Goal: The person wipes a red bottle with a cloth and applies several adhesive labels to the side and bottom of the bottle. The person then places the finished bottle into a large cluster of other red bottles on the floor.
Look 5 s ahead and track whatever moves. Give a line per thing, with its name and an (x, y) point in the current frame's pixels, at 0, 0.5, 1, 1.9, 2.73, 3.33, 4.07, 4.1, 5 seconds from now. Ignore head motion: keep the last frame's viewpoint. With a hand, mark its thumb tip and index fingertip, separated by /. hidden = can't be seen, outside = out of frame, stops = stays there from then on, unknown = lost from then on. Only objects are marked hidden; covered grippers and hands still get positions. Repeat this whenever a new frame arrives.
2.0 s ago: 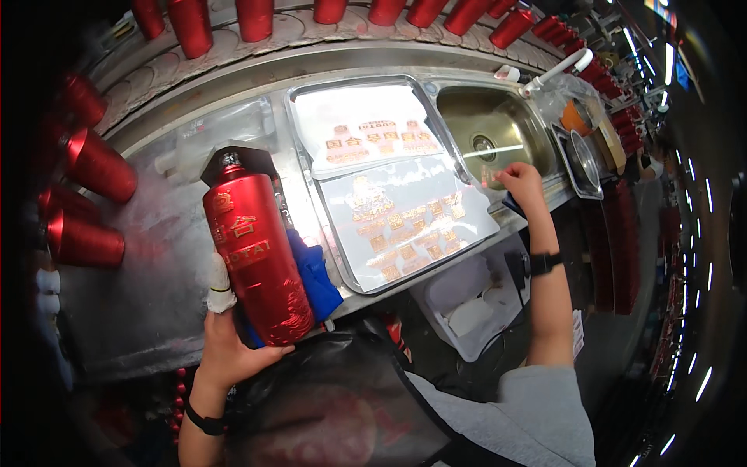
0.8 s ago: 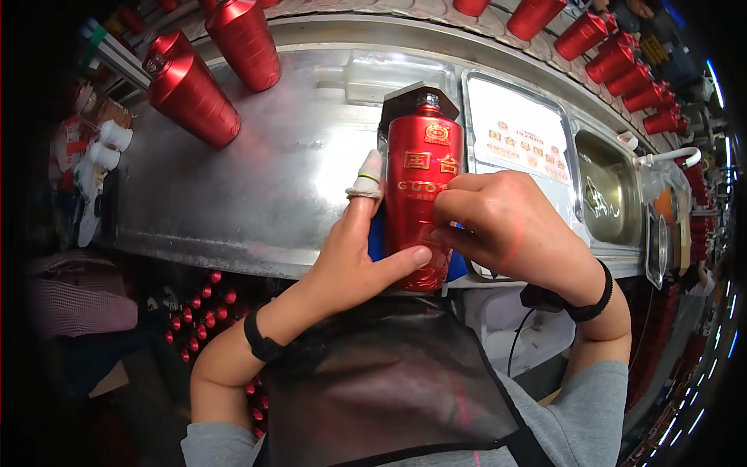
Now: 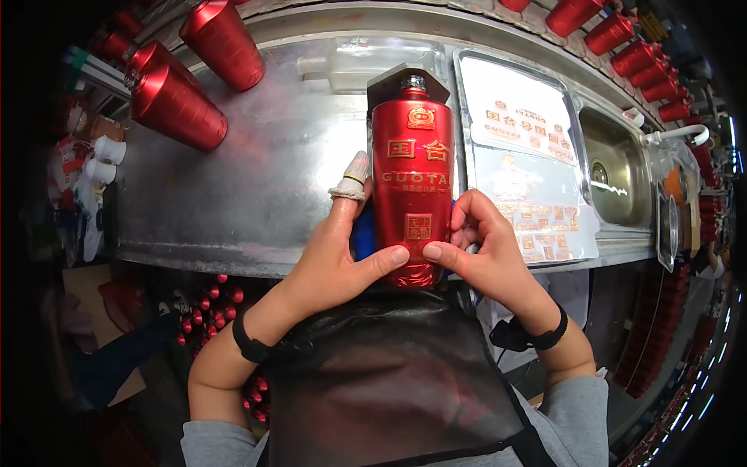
left hand: (406, 251)/(361, 156) (407, 252)/(361, 157) (407, 255)/(364, 159) (407, 254)/(362, 156) (412, 249)/(368, 157) (412, 240)/(371, 154) (412, 256)/(371, 155) (413, 256)/(371, 154) (408, 225)/(374, 154)

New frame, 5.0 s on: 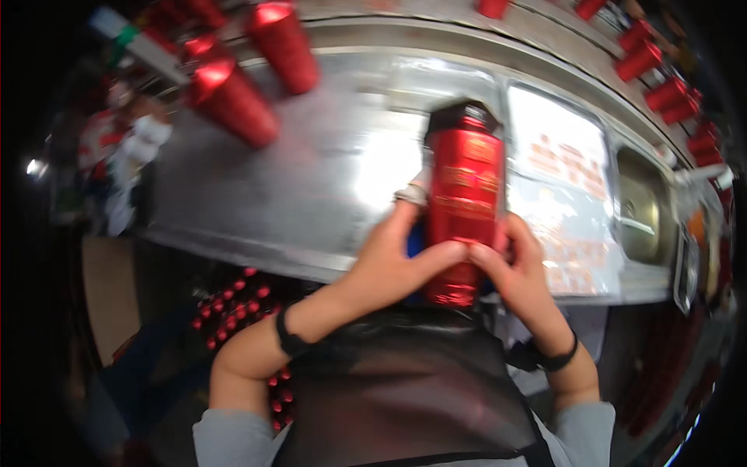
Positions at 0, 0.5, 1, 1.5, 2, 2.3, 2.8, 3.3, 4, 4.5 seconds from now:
red bottle with gold lettering: (463, 210) (481, 202) (462, 209) (469, 215) stops
small blue-grey scraper card: hidden hidden hidden hidden hidden hidden hidden (545, 256) (485, 274) (458, 272)
left hand: (460, 248)/(435, 178) (480, 239)/(446, 185) (444, 248)/(423, 181) (461, 256)/(440, 179) (456, 250)/(435, 180) (446, 260)/(428, 187) (446, 269)/(425, 190) (454, 273)/(430, 188) (451, 270)/(431, 189) (435, 255)/(431, 192)
right hand: (470, 247)/(501, 252) (495, 232)/(513, 238) (482, 250)/(498, 252) (476, 260)/(503, 255) (479, 259)/(503, 257) (475, 270)/(500, 258) (472, 274)/(497, 258) (559, 211)/(548, 213) (501, 301)/(486, 284) (467, 299)/(457, 283)

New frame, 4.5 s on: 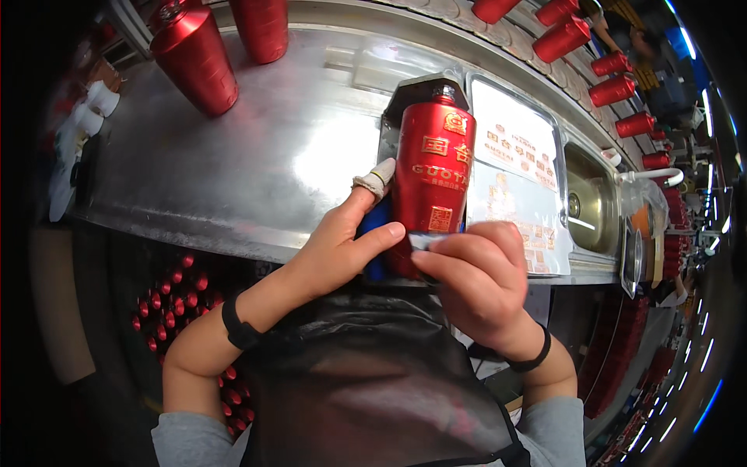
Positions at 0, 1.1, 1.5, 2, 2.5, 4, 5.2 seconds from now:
small blue-grey scraper card: (430, 244) (477, 258) (475, 256) (472, 246) (399, 280) (463, 239) hidden
left hand: (399, 229)/(391, 166) (428, 253)/(439, 219) (410, 246)/(416, 205) (392, 277)/(402, 243) (370, 261)/(380, 217) (415, 225)/(439, 194) (448, 92)/(432, 119)
right hand: (438, 273)/(431, 254) (470, 254)/(487, 245) (469, 253)/(482, 244) (464, 255)/(476, 238) (410, 308)/(400, 294) (463, 230)/(471, 221) (420, 253)/(444, 212)

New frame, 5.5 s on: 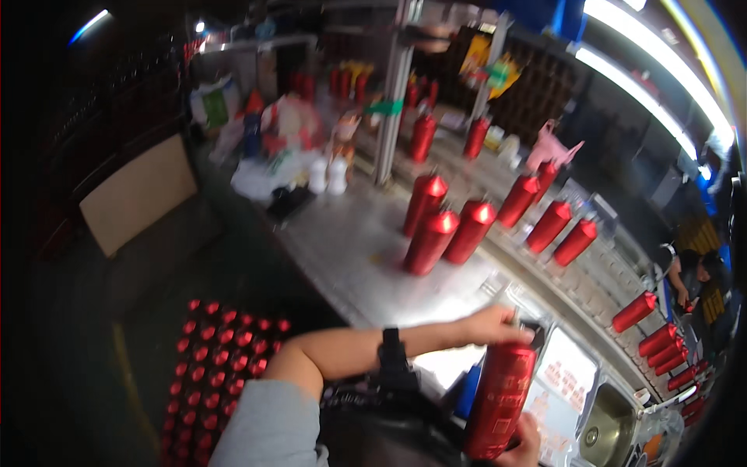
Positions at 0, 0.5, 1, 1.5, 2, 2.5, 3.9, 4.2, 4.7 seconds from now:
red bottle with gold lettering: (501, 395) (236, 303) (276, 394) (278, 385) stops
left hand: (528, 336)/(516, 338) (220, 297)/(209, 299) (279, 391)/(270, 388) (281, 383)/(272, 380) (281, 383)/(271, 380) (231, 382)/(223, 381) (219, 376)/(212, 375) (226, 374)/(218, 372) (221, 372)/(212, 366)
right hand: (480, 444)/(502, 413) (491, 371)/(514, 322) (502, 349)/(513, 321) (527, 370)/(539, 346) (523, 368)/(533, 346) (537, 362)/(545, 340) (556, 361)/(560, 343) (555, 363)/(560, 345) (552, 365)/(559, 352)

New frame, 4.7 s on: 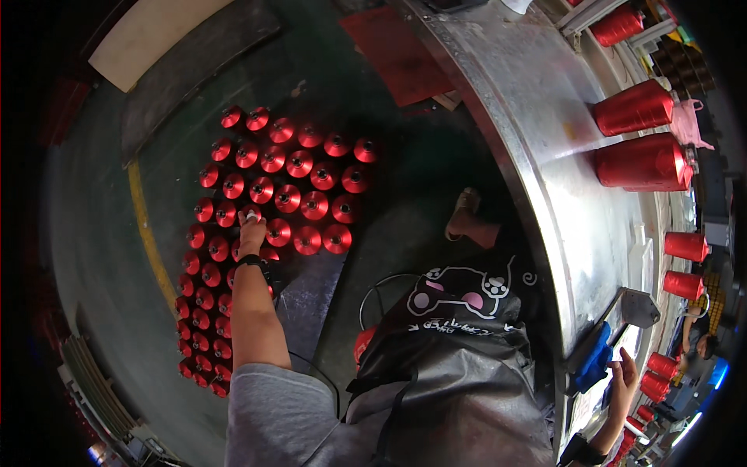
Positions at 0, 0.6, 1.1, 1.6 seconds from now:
left hand: (264, 220)/(251, 211) (262, 219)/(253, 214) (275, 227)/(267, 221) (310, 237)/(298, 231)

